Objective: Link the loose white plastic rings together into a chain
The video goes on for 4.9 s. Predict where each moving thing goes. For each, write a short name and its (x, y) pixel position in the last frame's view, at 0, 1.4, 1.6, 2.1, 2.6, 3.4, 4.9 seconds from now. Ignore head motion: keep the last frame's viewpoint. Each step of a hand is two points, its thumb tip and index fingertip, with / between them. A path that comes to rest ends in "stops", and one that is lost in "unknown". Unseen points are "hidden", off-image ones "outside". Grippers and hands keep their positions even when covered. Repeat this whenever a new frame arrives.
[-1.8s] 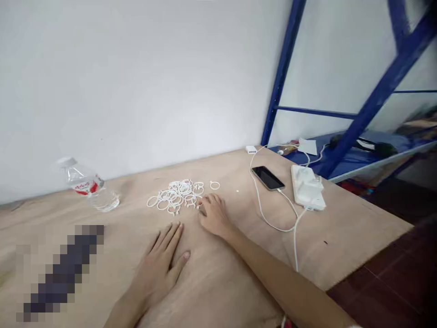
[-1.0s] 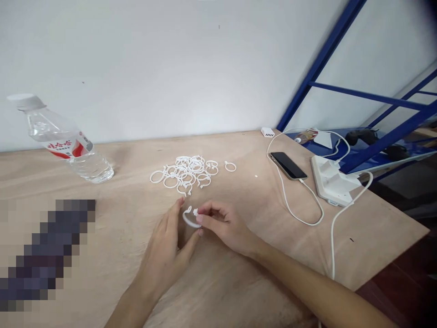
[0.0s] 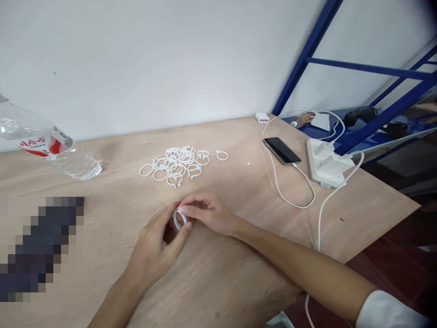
white plastic ring: (180, 219) (173, 224) (174, 226) (180, 224) (172, 231) stops
white plastic ring: (174, 180) (174, 180) (174, 180) (174, 180) (170, 183) (181, 205) (190, 225)
left hand: (188, 224)/(184, 207) (182, 225)/(180, 220) (182, 227)/(182, 221) (183, 227)/(182, 212) (175, 185)/(174, 185) (192, 209)/(181, 192) (206, 215)/(191, 224)
right hand: (180, 210)/(178, 214) (186, 215)/(180, 219) (185, 216)/(181, 220) (188, 215)/(182, 216) (193, 189)/(199, 196) (193, 193)/(181, 197) (186, 199)/(189, 212)

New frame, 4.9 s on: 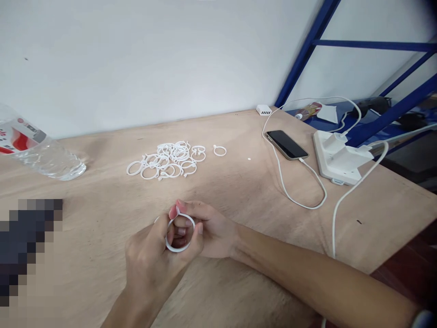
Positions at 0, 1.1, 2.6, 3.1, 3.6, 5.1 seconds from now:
white plastic ring: (188, 167) (191, 180) (160, 204) (162, 215) (165, 220) (161, 229)
left hand: (196, 221)/(179, 232) (150, 200)/(154, 192) (167, 209)/(159, 190) unknown
right hand: (172, 201)/(175, 218) (188, 189)/(189, 185) (169, 200)/(165, 214) (174, 194)/(165, 192) (173, 199)/(168, 203) (170, 215)/(165, 223)

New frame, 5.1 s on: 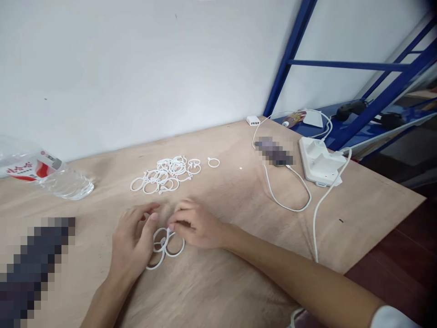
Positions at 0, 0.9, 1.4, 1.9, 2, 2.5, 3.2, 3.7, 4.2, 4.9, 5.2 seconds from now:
white plastic ring: (161, 239) (154, 247) (149, 252) stops
white plastic ring: hidden (182, 198) (175, 205) (165, 212) (170, 214) (169, 218) (168, 223) (165, 226) (161, 242) stops
white plastic ring: hidden hidden hidden (158, 186) (158, 186) (158, 186) (158, 186) (158, 186) (163, 187) (171, 202) (171, 198)
left hand: (156, 215)/(159, 208) (174, 212)/(182, 208) (179, 214)/(167, 202) (173, 217)/(169, 196) (176, 218)/(170, 199) (180, 219)/(172, 206) (180, 221)/(177, 211) (157, 216)/(164, 209) (161, 198)/(161, 190) (168, 208)/(166, 199) (169, 208)/(163, 193)
right hand: (169, 226)/(165, 234) (187, 190)/(185, 186) (176, 199)/(172, 198) (175, 202)/(165, 202) (175, 201)/(166, 201) (172, 204)/(167, 208) (172, 205)/(169, 211) (168, 213)/(162, 218) (175, 209)/(169, 210) (172, 207)/(173, 204) (172, 207)/(171, 210)

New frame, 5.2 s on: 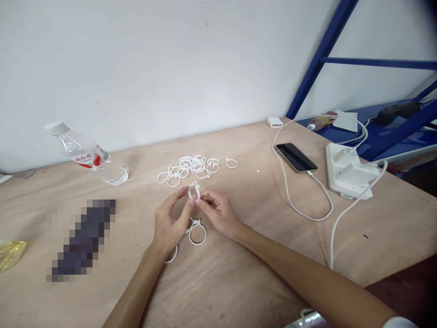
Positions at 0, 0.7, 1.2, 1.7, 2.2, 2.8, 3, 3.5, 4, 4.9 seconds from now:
white plastic ring: (194, 192) (190, 205) (192, 209) (193, 212) (191, 217) (186, 216) stops
white plastic ring: (173, 180) (173, 180) (173, 180) (173, 180) (173, 180) (172, 183) (174, 179) (169, 188) (192, 204) (191, 206)
left hand: (192, 201)/(186, 187) (196, 206)/(191, 194) (196, 209)/(193, 201) (199, 210)/(195, 205) (181, 199)/(181, 193) (179, 187)/(174, 191) (174, 180)/(171, 187) (184, 186)/(176, 170) (198, 212)/(189, 192) (198, 211)/(192, 200)
right hand: (194, 201)/(193, 202) (197, 203)/(192, 209) (200, 196)/(193, 201) (198, 199)/(197, 206) (192, 206)/(190, 209) (191, 220)/(190, 221) (191, 220)/(190, 219) (197, 198)/(193, 194) (203, 192)/(196, 194) (199, 196)/(195, 200)

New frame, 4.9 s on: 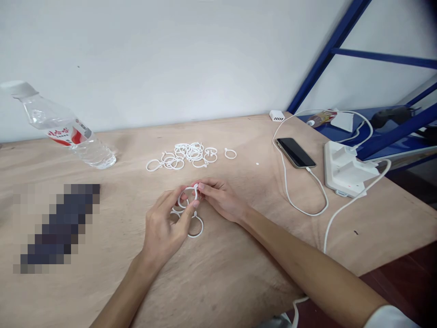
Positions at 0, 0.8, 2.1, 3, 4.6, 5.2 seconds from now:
white plastic ring: (188, 196) (182, 201) (191, 232) stops
white plastic ring: hidden hidden (197, 184) (189, 195) (189, 203) hidden
white plastic ring: hidden hidden (171, 162) (171, 162) hidden (200, 186)
left hand: (195, 201)/(190, 190) (190, 204)/(187, 191) (189, 187)/(187, 184) (201, 201)/(187, 184) unknown
right hand: (198, 185)/(193, 190) (193, 193)/(188, 194) (200, 180)/(196, 174) (199, 184)/(198, 184) (190, 194)/(189, 201) (208, 172)/(199, 175)

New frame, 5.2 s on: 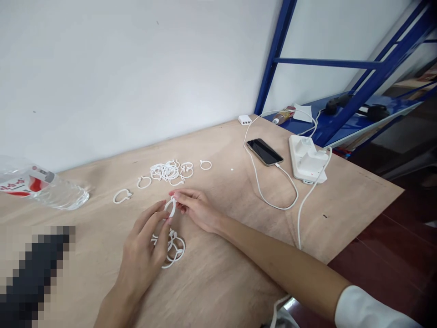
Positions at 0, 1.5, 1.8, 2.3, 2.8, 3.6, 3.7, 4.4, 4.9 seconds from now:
white plastic ring: (170, 208) (165, 226) (159, 231) (159, 230) hidden hidden hidden hidden hidden
white plastic ring: (122, 196) (122, 196) (120, 199) (135, 202) (160, 216) (158, 222) (158, 222) (160, 225) (158, 233)
left hand: (168, 223)/(172, 215) (172, 220)/(169, 217) (126, 206)/(128, 196) (136, 206)/(134, 207) (172, 219)/(155, 202) (171, 223)/(162, 214) (171, 222)/(163, 214) (171, 224)/(167, 218) (170, 232)/(165, 217)
right hand: (174, 193)/(169, 197) (165, 208)/(169, 216) (159, 225)/(161, 231) (162, 220)/(160, 220) (171, 199)/(167, 203) (166, 209)/(162, 210) (166, 209)/(162, 211) (167, 209)/(165, 215) (177, 195)/(174, 197)

